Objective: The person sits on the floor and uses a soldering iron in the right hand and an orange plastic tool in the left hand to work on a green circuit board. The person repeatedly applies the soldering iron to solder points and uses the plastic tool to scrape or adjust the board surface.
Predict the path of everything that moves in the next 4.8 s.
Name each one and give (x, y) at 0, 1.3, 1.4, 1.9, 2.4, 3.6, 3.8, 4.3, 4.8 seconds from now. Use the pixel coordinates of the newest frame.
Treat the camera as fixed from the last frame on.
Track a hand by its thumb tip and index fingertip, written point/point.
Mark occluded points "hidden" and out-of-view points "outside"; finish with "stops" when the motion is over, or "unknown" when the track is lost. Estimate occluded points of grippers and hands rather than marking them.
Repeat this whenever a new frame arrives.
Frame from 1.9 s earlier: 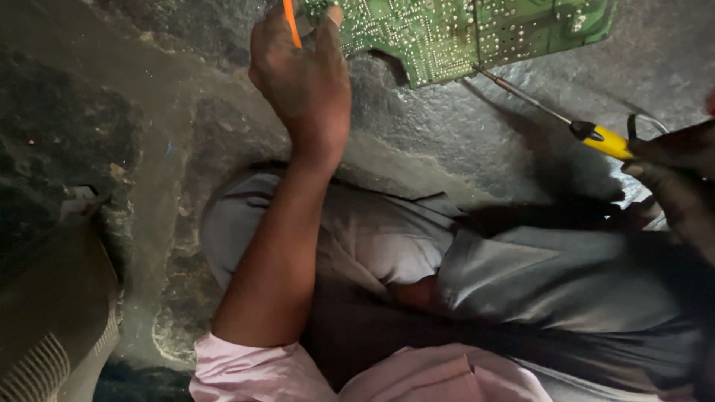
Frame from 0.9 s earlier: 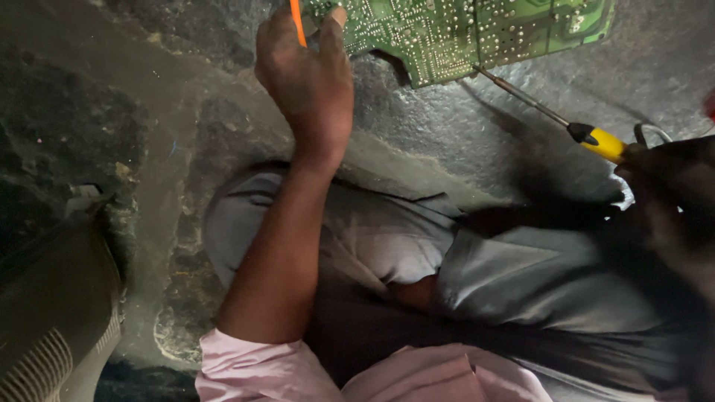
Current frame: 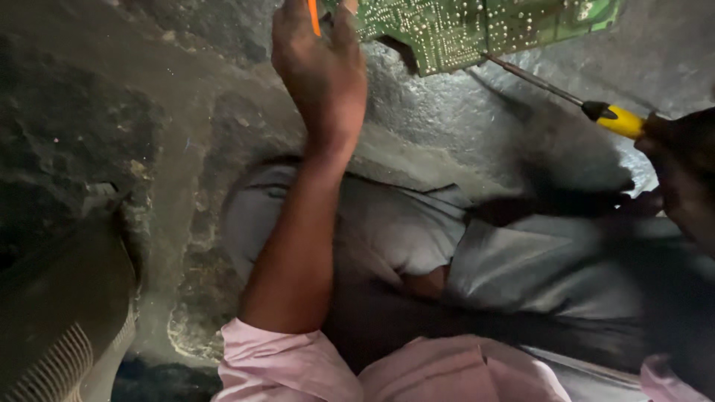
yellow-handled soldering iron: (602, 113) (590, 113) (591, 114) (643, 102) (622, 111) (615, 113) (613, 113) (608, 121) (609, 120)
orange plastic toothbrush: (313, 11) (422, 67) (422, 67) (414, 94) (393, 120) outside outside stops
green circuit board: (475, 22) (469, 4) stops
left hand: (348, 1)/outside (447, 58)/(449, 64) (441, 61)/(446, 64) (437, 78)/(434, 88) (424, 106)/(423, 106) outside outside outside outside
right hand: (635, 131)/(624, 118) (619, 116)/(608, 114) (618, 118)/(608, 112) (655, 99)/(650, 90) (655, 139)/(660, 127) (674, 134)/(670, 125) (677, 138)/(666, 131) (662, 146)/(637, 146) (656, 147)/(632, 159)

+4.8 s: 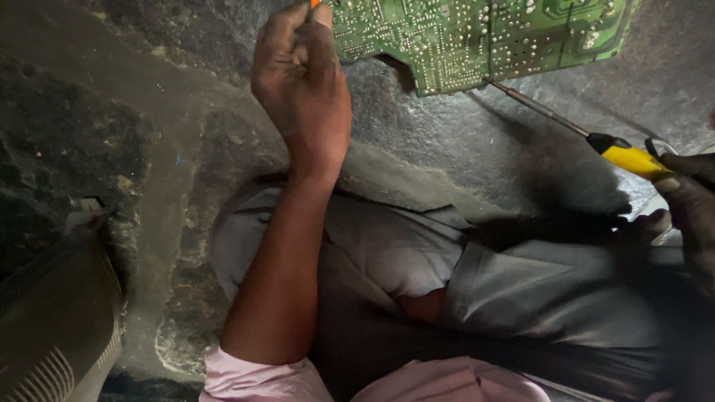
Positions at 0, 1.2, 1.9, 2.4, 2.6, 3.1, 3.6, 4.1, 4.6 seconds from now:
yellow-handled soldering iron: (609, 146) (588, 151) (584, 152) (591, 143) (593, 142) (594, 139) (666, 125) (659, 124) (620, 143)
orange plastic toothbrush: (314, 4) outside (309, 3) (344, 11) (416, 61) (419, 89) (399, 136) (416, 103) (393, 29)
left hand: (320, 24)/(320, 8) (311, 24)/(314, 6) (312, 22)/(313, 11) (350, 28)/(353, 19) (421, 63)/(424, 53) (445, 79)/(447, 70) (435, 109)/(443, 116) (443, 96)/(443, 97) (399, 38)/(398, 32)
right hand: (657, 176)/(631, 186) (625, 198)/(605, 167) (632, 195)/(626, 178) (634, 179)/(630, 164) (633, 178)/(626, 167) (637, 176)/(637, 160) (659, 164)/(645, 160) (661, 161)/(644, 163) (661, 173)/(643, 175)

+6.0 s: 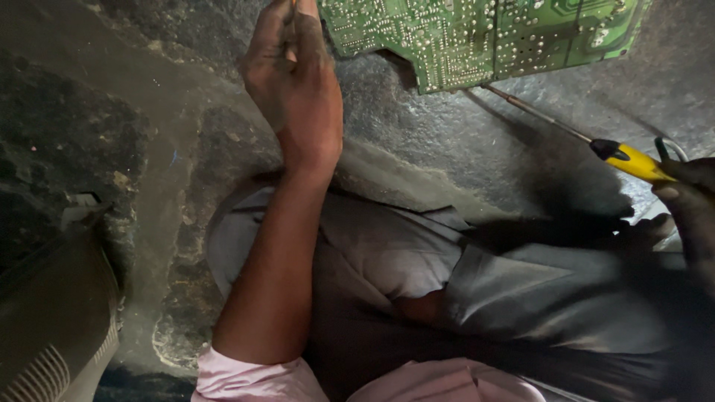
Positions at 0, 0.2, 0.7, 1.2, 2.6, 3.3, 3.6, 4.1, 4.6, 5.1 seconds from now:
yellow-handled soldering iron: (612, 153) (609, 154) (597, 153) (600, 153) (626, 151) (619, 149) (610, 147) (604, 149) stops
orange plastic toothbrush: (292, 33) (293, 39) (291, 45) (291, 49) (296, 15) stops
left hand: (302, 11)/(322, 5) (305, 8)/(328, 19) (308, 13)/(322, 10) (308, 11)/(332, 30) (311, 16)/(332, 40) (309, 17)/(324, 11) (312, 8)/(326, 2) (311, 13)/(323, 4) stops
right hand: (663, 180)/(662, 174) (654, 178)/(654, 167) (651, 182)/(651, 166) (649, 183)/(643, 170) (657, 174)/(640, 175) (654, 173)/(633, 180) (653, 169)/(631, 180) (659, 181)/(654, 167) (658, 177)/(653, 163) (655, 170)/(658, 166)

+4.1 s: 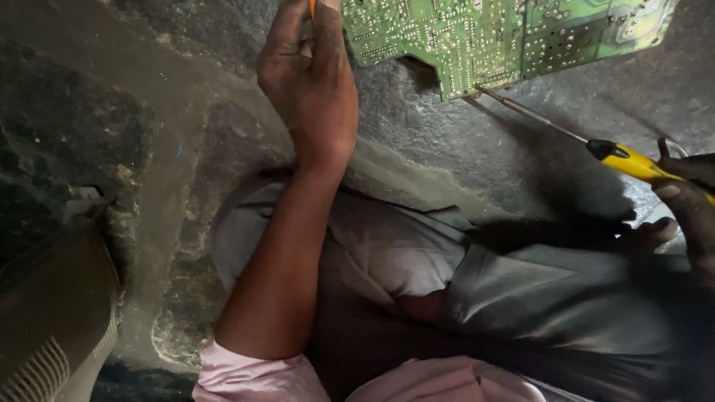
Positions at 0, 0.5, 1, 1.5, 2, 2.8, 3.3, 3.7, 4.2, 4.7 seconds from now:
yellow-handled soldering iron: (609, 153) (607, 153) (608, 152) (597, 158) (580, 165) (560, 172) (567, 168) (566, 168) (573, 156) (590, 135)
orange plastic toothbrush: (312, 8) (315, 9) (314, 12) (313, 15) (311, 16) (310, 17) (311, 20) (311, 23) (313, 27) (313, 41)
green circuit board: (504, 35) (504, 33) (503, 35) (499, 34) (495, 35) (491, 35) (490, 37) (490, 40) (491, 43) (487, 54)
left hand: (327, 11)/(339, 2) (330, 8)/(342, 2) (330, 9)/(339, 6) (329, 6)/(345, 36) (323, 10)/(333, 7) (322, 13)/(331, 10) (324, 10)/(339, 22) (324, 6)/(334, 38) (325, 5)/(337, 30) outside/(324, 27)
right hand: (663, 186)/(658, 173) (662, 182)/(657, 168) (660, 175)/(663, 172) (635, 195)/(626, 192) (627, 220)/(626, 195) (598, 220)/(603, 198) (603, 209)/(605, 190) (602, 205)/(607, 190) (614, 204)/(607, 182) (631, 183)/(623, 179)

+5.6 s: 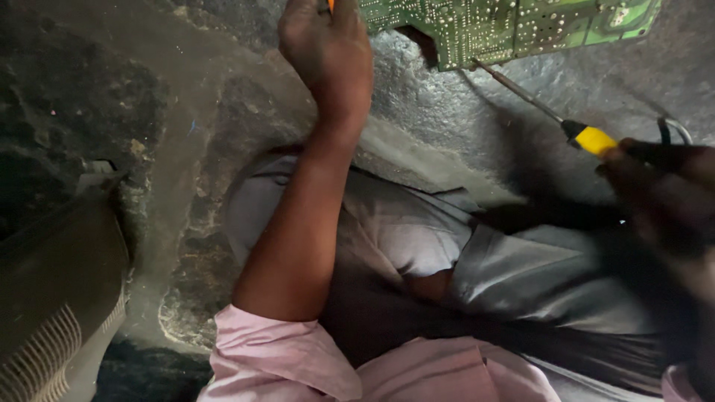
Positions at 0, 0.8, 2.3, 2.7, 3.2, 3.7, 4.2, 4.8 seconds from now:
yellow-handled soldering iron: (580, 134) (593, 122) (590, 118) (602, 128) (637, 150) (613, 123) (611, 124) (604, 124)
orange plastic toothbrush: (331, 4) (331, 5) outside outside (328, 151) (418, 55) (414, 69) (417, 69)
left hand: outside outside outside outside (362, 135)/(351, 104) (462, 39)/(468, 20) (448, 57)/(455, 39) (447, 60)/(456, 45)
right hand: (625, 167)/(621, 148) (624, 156)/(620, 138) (625, 154)/(621, 138) (633, 159)/(648, 140) (667, 159)/(683, 150) (647, 145)/(669, 137) (653, 152)/(655, 149) (644, 155)/(646, 138)

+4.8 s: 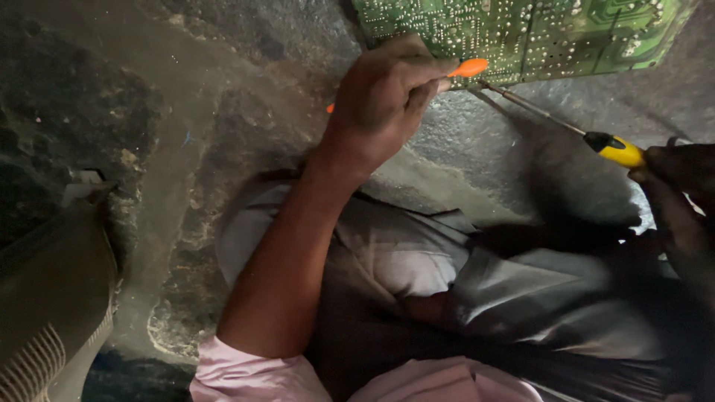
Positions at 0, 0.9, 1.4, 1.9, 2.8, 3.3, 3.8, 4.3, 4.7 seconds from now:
yellow-handled soldering iron: (604, 144) (601, 141) (655, 143) (633, 150) (621, 147) (614, 146) (614, 146) (607, 148) (614, 136)
orange plastic toothbrush: (413, 85) (416, 91) (420, 78) (420, 55) (319, 38) (319, 40) (319, 41) hidden hidden
left hand: (445, 77)/(456, 62) (455, 82)/(442, 90) (442, 86)/(433, 96) (432, 50)/(428, 43) (352, 12)/outside (349, 11)/outside (350, 11)/outside (347, 14)/(359, 3) (349, 6)/outside
right hand: (645, 178)/(647, 160) (642, 163)/(632, 162) (649, 162)/(636, 165) (647, 177)/(633, 178) (645, 176)/(634, 174) (647, 170)/(637, 171) (656, 173)/(654, 160) (651, 191)/(638, 180) (657, 159)/(659, 157)

